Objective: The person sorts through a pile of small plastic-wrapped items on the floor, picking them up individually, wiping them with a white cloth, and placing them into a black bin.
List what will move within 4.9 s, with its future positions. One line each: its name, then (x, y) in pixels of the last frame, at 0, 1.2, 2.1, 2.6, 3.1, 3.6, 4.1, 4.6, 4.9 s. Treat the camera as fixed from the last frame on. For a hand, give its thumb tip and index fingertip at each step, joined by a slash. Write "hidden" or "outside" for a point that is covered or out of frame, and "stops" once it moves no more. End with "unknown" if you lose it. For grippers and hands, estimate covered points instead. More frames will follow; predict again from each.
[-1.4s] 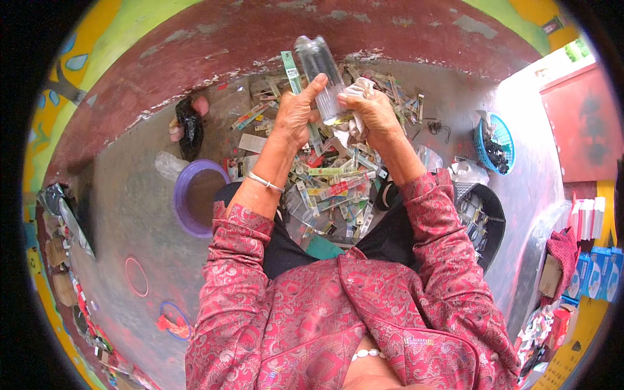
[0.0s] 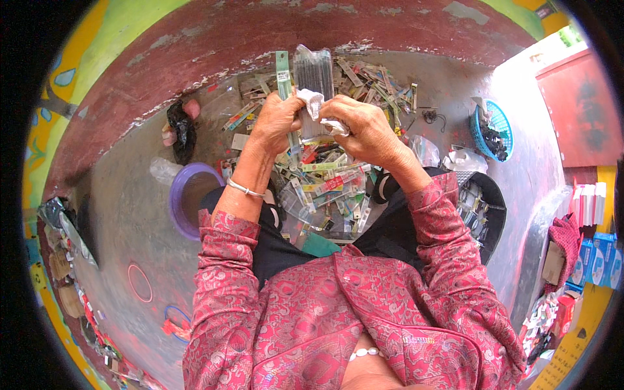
clear plastic pack of black pen refills: (314, 86) (317, 98) (311, 111) (323, 112) (315, 90) (307, 83) (305, 82) (322, 95) (327, 91)
narrow green refill packet: (287, 100) (292, 101) (263, 101) (276, 113) (275, 111) (269, 117) (271, 113) (293, 119) (292, 117)
white wiping cloth: (320, 108) (317, 102) (355, 104) (368, 92) (352, 78) (351, 79) (373, 91) (349, 72) (318, 83)
left hand: (308, 92)/(313, 97) (315, 112)/(318, 96) (269, 66)/(296, 83) (302, 101)/(302, 102) (293, 88)/(296, 89) (279, 86)/(286, 89) (284, 86)/(288, 89) (304, 91)/(315, 92) (305, 91)/(313, 98)
right hand: (338, 125)/(328, 113) (332, 119)/(320, 108) (347, 127)/(343, 119) (356, 98)/(359, 96) (354, 82)/(360, 71) (350, 88)/(352, 78) (383, 59)/(375, 60) (346, 67)/(359, 61) (319, 87)/(321, 77)

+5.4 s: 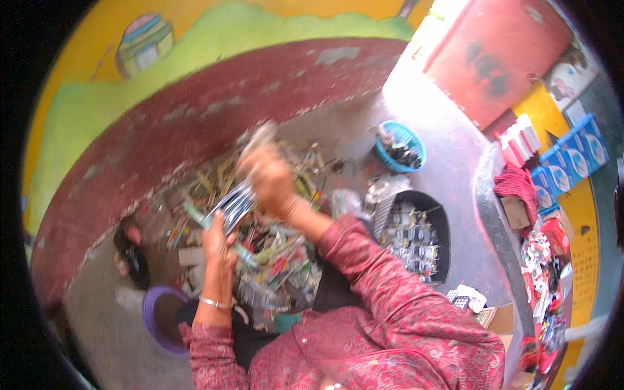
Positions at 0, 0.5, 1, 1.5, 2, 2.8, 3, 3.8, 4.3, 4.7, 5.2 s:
clear plastic pack of black pen refills: (235, 205) (214, 207) (230, 194) (219, 207) (235, 196) (227, 199) (225, 211) (223, 202) (231, 201) (235, 211) (233, 208)
narrow green refill packet: (220, 235) (206, 231) (209, 232) (206, 231) (214, 229) (215, 227) (216, 227) (210, 228) (215, 224) (208, 220) (196, 226)
white wiping cloth: (259, 139) (227, 189) (216, 207) (238, 192) (298, 153) (240, 173) (233, 183) (232, 177) (254, 159) (253, 194) (279, 194)
left hand: (220, 208)/(226, 207) (203, 206)/(210, 206) (208, 206)/(214, 206) (206, 208)/(211, 210) (212, 204)/(220, 202) (211, 201)/(219, 199) (210, 201)/(219, 195) (207, 203)/(214, 197) (219, 203)/(223, 203) (223, 206)/(228, 209) (206, 208)/(210, 212)
right hand: (255, 172)/(250, 166) (241, 208)/(223, 191) (236, 222)/(220, 211) (264, 172)/(255, 165) (329, 123)/(316, 118) (245, 200)/(238, 187) (241, 209)/(234, 199) (256, 181)/(248, 171) (257, 171)/(249, 173) (247, 197)/(259, 193) (280, 169)/(275, 172)

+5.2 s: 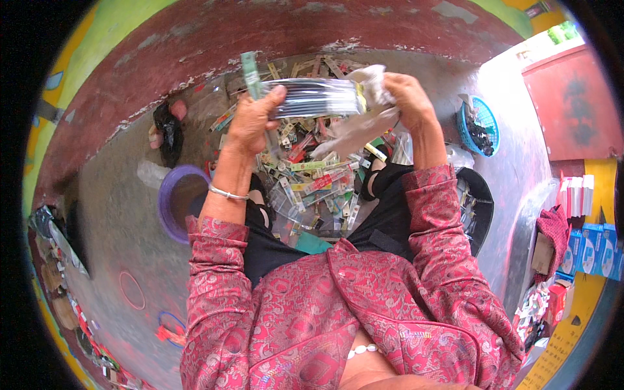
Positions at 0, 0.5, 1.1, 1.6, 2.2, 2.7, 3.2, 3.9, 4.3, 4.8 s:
clear plastic pack of black pen refills: (314, 98) (311, 103) (293, 86) (295, 92) (346, 83) (331, 79) (345, 79) (349, 86) (338, 81) (334, 71)
narrow green refill packet: (261, 104) (265, 103) (275, 96) (272, 99) (310, 115) (294, 102) (308, 121) (318, 122) (305, 118) (293, 106)
white wiping cloth: (365, 105) (346, 105) (326, 97) (358, 83) (372, 73) (354, 103) (389, 72) (389, 70) (372, 84) (400, 71)
left hand: (282, 88)/(284, 94) (291, 89)/(290, 96) (297, 75)/(302, 75) (296, 81)/(304, 82) (338, 124)/(340, 121) (322, 103)/(322, 104) (310, 109)/(313, 94) (321, 109)/(333, 82) (312, 106)/(321, 82) (314, 87)/(315, 97)
right hand: (377, 81)/(369, 83) (342, 99)/(334, 98) (313, 99)/(315, 92) (383, 56)/(359, 62) (351, 70)/(354, 66) (357, 73)/(350, 83) (390, 55)/(380, 58) (361, 68)/(365, 71) (363, 73)/(364, 73) (401, 60)/(395, 58)

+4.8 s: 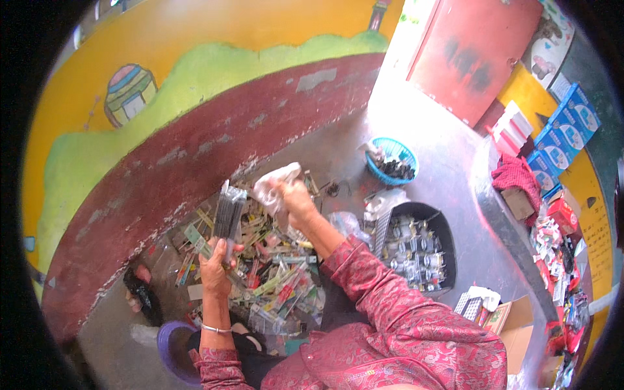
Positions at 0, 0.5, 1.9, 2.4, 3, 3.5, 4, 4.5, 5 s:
clear plastic pack of black pen refills: (228, 219) (234, 221) (239, 221) (225, 233) (203, 215) (235, 219) (224, 214) (212, 213) (212, 212)
narrow green refill packet: (215, 259) (210, 257) (228, 246) (215, 249) (202, 252) (228, 254) (226, 253) (214, 246) (203, 249)
white wiping cloth: (274, 188) (248, 257) (275, 184) (246, 206) (260, 217) (261, 231) (251, 213) (231, 220) (221, 246)
left hand: (221, 239)/(226, 246) (225, 242)/(230, 247) (237, 230)/(243, 234) (225, 236)/(230, 234) (195, 229)/(205, 226) (225, 232)/(235, 230) (212, 228)/(224, 221) (205, 230)/(214, 217) (216, 240)/(215, 231)
right hand: (270, 180)/(266, 180) (230, 228)/(228, 228) (268, 179)/(266, 184) (249, 200)/(247, 203) (269, 177)/(255, 197) (247, 194)/(236, 210) (260, 193)/(265, 202) (239, 235)/(244, 236) (236, 216)/(237, 207)

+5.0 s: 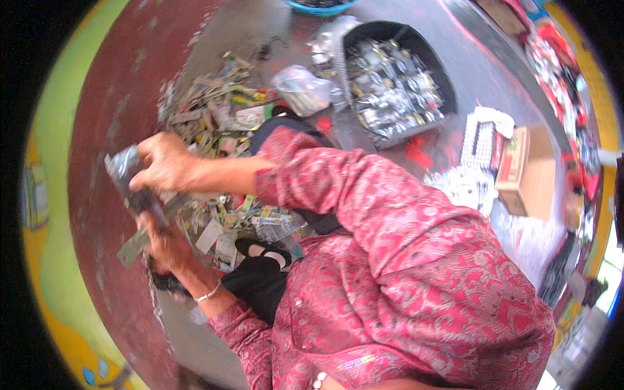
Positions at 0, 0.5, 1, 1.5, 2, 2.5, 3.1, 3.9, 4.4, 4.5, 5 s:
clear plastic pack of black pen refills: (136, 187) (137, 127) (396, 103) (421, 114) (418, 114) (415, 121) hidden hidden hidden hidden hidden
narrow green refill packet: (152, 229) (161, 211) (176, 222) (178, 218) (176, 229) (168, 243) (148, 237) (180, 240) (194, 222) stops
white wiping cloth: (164, 210) (189, 180) (202, 193) (201, 189) (195, 200) (193, 206) (150, 204) (150, 186) (155, 173) (154, 163) (157, 186)
left hand: (155, 210)/(149, 201) (153, 192)/(157, 188) (161, 200)/(168, 203) (169, 197)/(172, 200) (162, 209)/(167, 212) (152, 225)/(157, 224) (130, 223)/(127, 200) (158, 226)/(170, 213) (180, 218)/(194, 192) (179, 222)/(190, 199) (183, 215)/(186, 197)
right hand: (136, 187)/(137, 172) (146, 123)/(153, 119) (402, 89)/(402, 94) (434, 107)/(438, 108) (433, 122)/(427, 117) (428, 121)/(433, 113) (140, 214)/(139, 217) (133, 171)/(139, 180) (161, 182)/(165, 177) (159, 172)/(165, 169) (153, 191)/(154, 183)

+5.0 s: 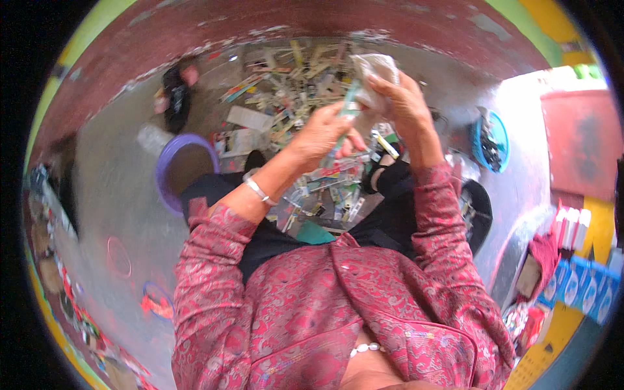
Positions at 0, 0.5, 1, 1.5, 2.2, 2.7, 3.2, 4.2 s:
narrow green refill packet: (342, 122) (360, 120) (324, 84) (316, 85) (277, 74) (294, 78) (194, 56) (234, 53)
white wiping cloth: (373, 78) (409, 87) (342, 95) (339, 99) (326, 111) (333, 106) (369, 118) (426, 112)
left hand: (356, 115)/(365, 111) (360, 128)/(370, 135) (327, 79)/(340, 79) (317, 60)/(347, 64) (255, 26)/(286, 16) (291, 42)/(326, 44) (208, 38)/(224, 32) (256, 44)/(260, 37)
right hand: (374, 76)/(369, 71) (418, 65)/(415, 62) (332, 95)/(337, 83) (328, 111)/(325, 105) (309, 103)/(306, 102) (314, 99)/(314, 106) (366, 61)/(362, 73) (482, 64)/(477, 71)

